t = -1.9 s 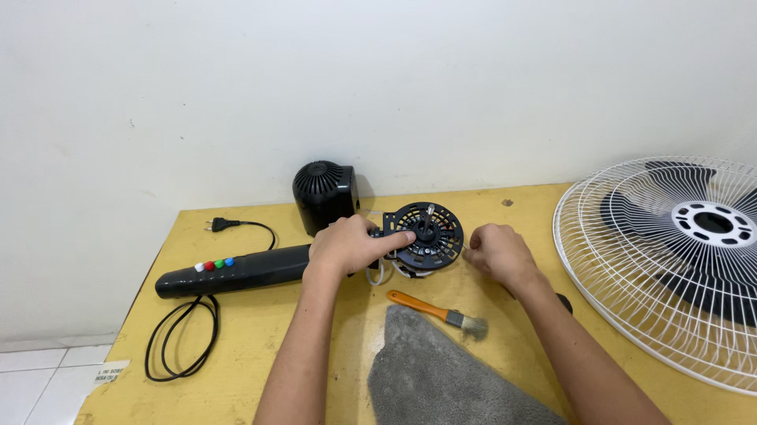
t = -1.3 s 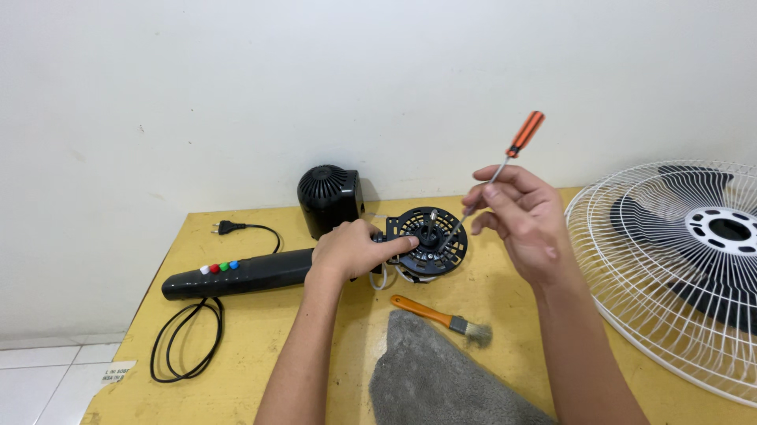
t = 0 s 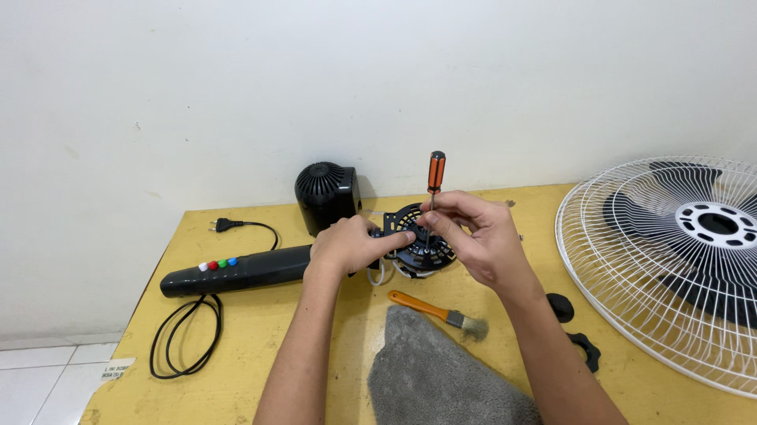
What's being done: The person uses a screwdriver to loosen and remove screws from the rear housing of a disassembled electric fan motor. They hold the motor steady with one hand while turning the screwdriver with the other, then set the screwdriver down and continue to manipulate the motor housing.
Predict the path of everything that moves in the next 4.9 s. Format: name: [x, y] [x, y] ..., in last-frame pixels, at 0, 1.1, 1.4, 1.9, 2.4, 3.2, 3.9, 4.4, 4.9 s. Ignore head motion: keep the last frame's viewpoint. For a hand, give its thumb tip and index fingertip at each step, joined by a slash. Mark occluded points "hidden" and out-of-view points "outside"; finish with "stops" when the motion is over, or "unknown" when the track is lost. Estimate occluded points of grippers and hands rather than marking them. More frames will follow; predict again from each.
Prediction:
orange-handled screwdriver: [434, 192] [478, 160] [531, 177] [503, 213] [498, 217] [463, 194] [431, 218] stops
black fan motor with button column: [312, 261] [313, 260] [310, 260] [310, 259] [312, 261] [311, 274] stops
left hand: [413, 245]/[374, 260] [414, 247]/[373, 262] [412, 242]/[371, 258] [407, 226]/[374, 257] [409, 228]/[376, 257] [405, 238]/[371, 273] [403, 241]/[373, 271] [407, 245]/[375, 273] [414, 255]/[371, 278]
right hand: [430, 218]/[426, 209] [454, 194]/[450, 189] [531, 198]/[522, 200] [510, 239]/[517, 237] [514, 239]/[512, 239] [457, 233]/[455, 227] [440, 241]/[438, 238] [437, 241]/[432, 235] [435, 237]/[429, 231]

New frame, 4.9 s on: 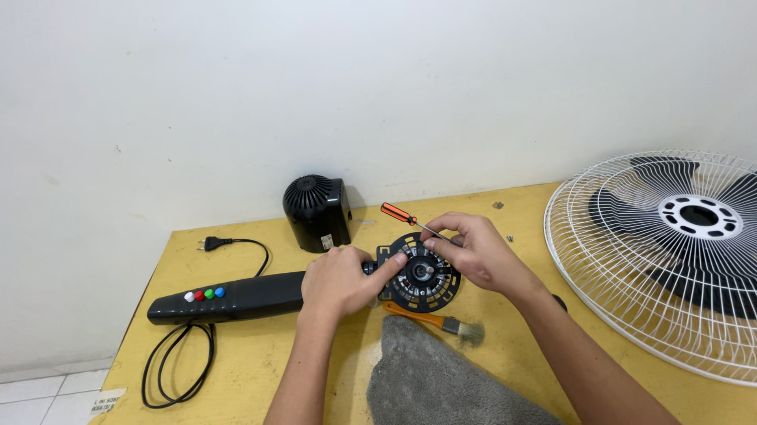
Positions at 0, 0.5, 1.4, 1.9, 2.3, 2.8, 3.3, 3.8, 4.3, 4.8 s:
orange-handled screwdriver: [420, 224] [419, 224] [411, 233] [416, 219] [439, 182] [454, 180] [451, 183] [441, 195] [425, 197] [427, 194]
right hand: [426, 242]/[420, 237] [425, 241]/[420, 236] [422, 251]/[420, 247] [420, 247]/[422, 237] [453, 201]/[437, 200] [447, 198]/[438, 189] [446, 200]/[436, 193] [436, 212]/[430, 201] [417, 217]/[420, 211] [415, 218]/[416, 210]

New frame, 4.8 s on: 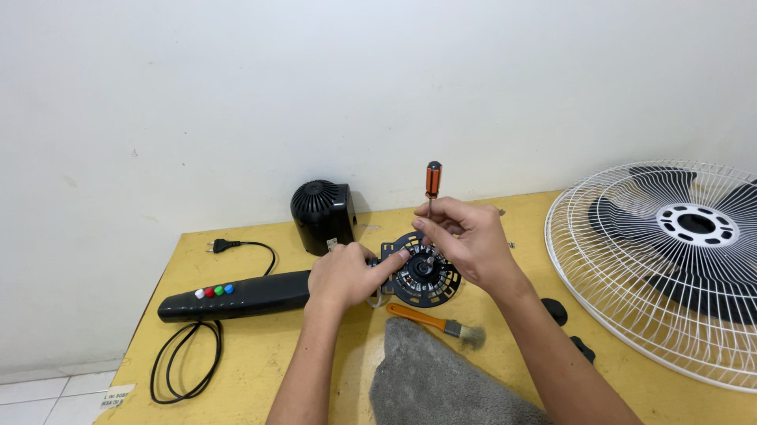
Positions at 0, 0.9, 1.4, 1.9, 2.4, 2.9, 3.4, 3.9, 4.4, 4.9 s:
orange-handled screwdriver: [431, 201] [430, 194] [435, 199] [453, 210] [447, 210] [478, 188] [466, 186] [445, 228] stops
left hand: [408, 258]/[373, 283] [406, 258]/[373, 282] [408, 258]/[372, 284] [408, 259]/[371, 283] [406, 256]/[373, 285] [410, 259]/[372, 282] [407, 257]/[372, 284] [407, 257]/[375, 282] [411, 257]/[396, 261] [412, 254]/[397, 257]
right hand: [418, 224]/[419, 217] [419, 225]/[413, 219] [414, 229]/[434, 237] [420, 237]/[431, 238] [415, 232]/[437, 245] [436, 200]/[456, 243] [470, 196]/[458, 208] [428, 244]/[423, 250] [427, 244]/[427, 252] [429, 243]/[429, 251]

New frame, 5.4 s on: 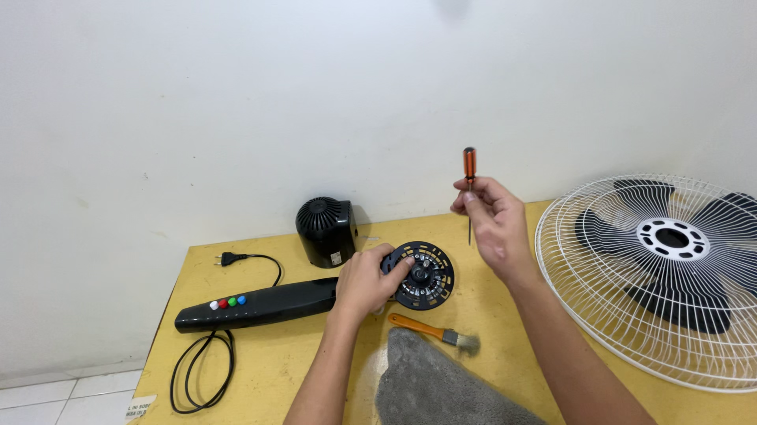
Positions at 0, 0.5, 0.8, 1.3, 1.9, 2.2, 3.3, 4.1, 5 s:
orange-handled screwdriver: [470, 189] [452, 192] [451, 193] [444, 195] [429, 205] [431, 200] [439, 204] [442, 204] [443, 196]
left hand: [412, 260]/[397, 266] [416, 258]/[400, 264] [418, 257]/[403, 263] [421, 256]/[403, 265] [418, 255]/[404, 261] [418, 253]/[404, 259] [417, 251]/[406, 243] [410, 255]/[408, 237] [413, 258]/[409, 237]
right hand: [467, 195]/[457, 188] [446, 201]/[459, 154] [447, 203]/[457, 158] [439, 206]/[452, 159] [425, 193]/[425, 184] [417, 184]/[457, 188] [431, 196]/[467, 196] [430, 194]/[469, 199] [441, 190]/[460, 179]

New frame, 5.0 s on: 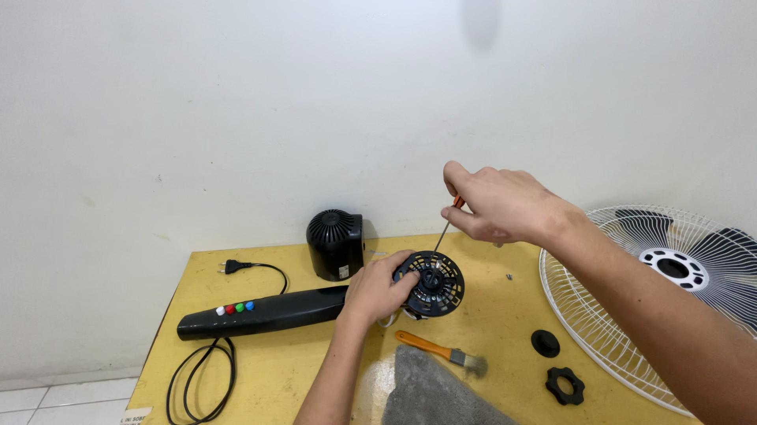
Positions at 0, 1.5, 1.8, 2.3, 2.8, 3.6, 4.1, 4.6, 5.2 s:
orange-handled screwdriver: [452, 215] [472, 229] [462, 228] [465, 227] [478, 229] [469, 257] [475, 232] [451, 222] [443, 221]
left hand: [416, 275]/[411, 254] [422, 281]/[418, 259] [422, 281]/[417, 260] [423, 281]/[421, 259] [424, 284]/[422, 264] [421, 276]/[415, 257] stops
right hand: [451, 208]/[469, 199] [458, 224]/[494, 227] [449, 222]/[479, 217] [453, 214]/[491, 223] [467, 220]/[498, 232] [464, 260]/[494, 255] [467, 219]/[500, 229] [442, 203]/[480, 215] [440, 198]/[457, 196]

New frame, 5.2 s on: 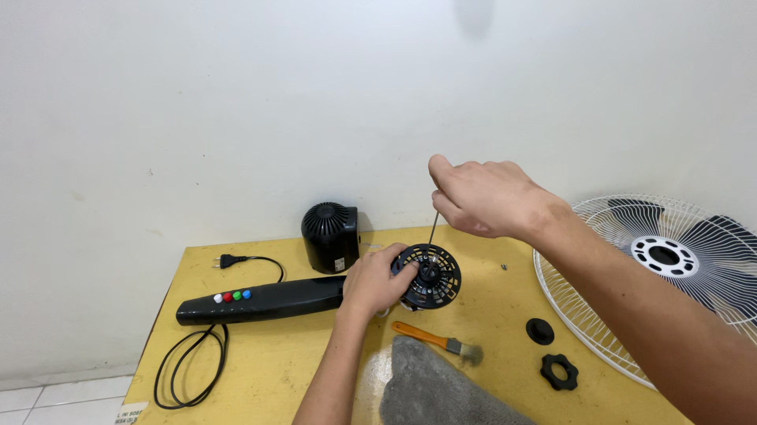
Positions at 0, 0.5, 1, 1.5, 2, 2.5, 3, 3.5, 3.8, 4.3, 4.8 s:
orange-handled screwdriver: [438, 213] [437, 212] [435, 212] [515, 180] [500, 206] [487, 228] [476, 246] [451, 256] [443, 257] [444, 238] [469, 190]
black fan motor with button column: [321, 293] [321, 291] [318, 290] [315, 300] [310, 289] [308, 283] [303, 281] [301, 284] [302, 285] [307, 280] [305, 279]
left hand: [415, 265]/[407, 250] [400, 248]/[405, 249] [405, 249]/[402, 248] [428, 322]/[396, 276] [419, 285]/[380, 262] [415, 273]/[375, 253] [409, 271]/[368, 250] [407, 277]/[368, 250] [411, 277]/[373, 249] [414, 273]/[375, 245] [412, 267]/[383, 233]
right hand: [435, 190]/[451, 187] [428, 197]/[451, 201] [425, 205]/[458, 219] [499, 178]/[501, 170] [496, 257]/[492, 252] [494, 263]/[492, 258] [464, 260]/[466, 257] [421, 262]/[421, 255] [425, 263]/[424, 258] [427, 262]/[435, 237] [494, 165]/[478, 146]

